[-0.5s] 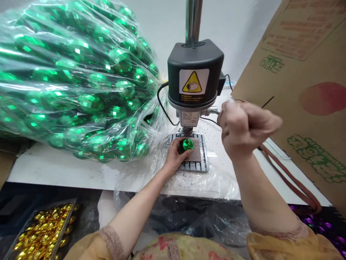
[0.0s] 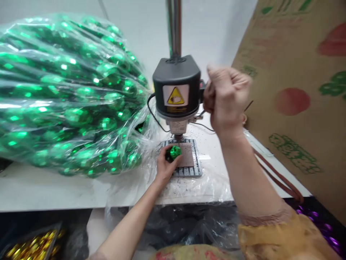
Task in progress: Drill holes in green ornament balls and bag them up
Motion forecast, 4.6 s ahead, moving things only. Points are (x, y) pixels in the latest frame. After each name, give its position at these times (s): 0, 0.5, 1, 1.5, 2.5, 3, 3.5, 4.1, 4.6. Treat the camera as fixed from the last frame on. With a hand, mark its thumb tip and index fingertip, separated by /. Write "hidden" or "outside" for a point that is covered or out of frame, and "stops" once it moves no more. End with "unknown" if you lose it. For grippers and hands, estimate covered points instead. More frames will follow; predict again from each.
green faceted ornament ball: (175, 152) (174, 169) (187, 192) (192, 194) (190, 193) (189, 193) stops
drill press feed lever: (205, 107) (209, 107) (204, 113) stops
left hand: (180, 155)/(173, 146) (178, 173)/(173, 162) (200, 206)/(181, 186) (204, 207)/(186, 188) (197, 206)/(186, 193) (198, 206)/(192, 195) (200, 207)/(182, 203) (194, 202)/(177, 198) (192, 203)/(176, 194)
right hand: (205, 64)/(210, 95) (214, 48)/(215, 91) (209, 68)/(212, 96) (208, 61)/(212, 97) (208, 65)/(211, 97) (209, 61)/(211, 97) (212, 53)/(211, 97) (208, 64)/(211, 97) (208, 63)/(211, 97)

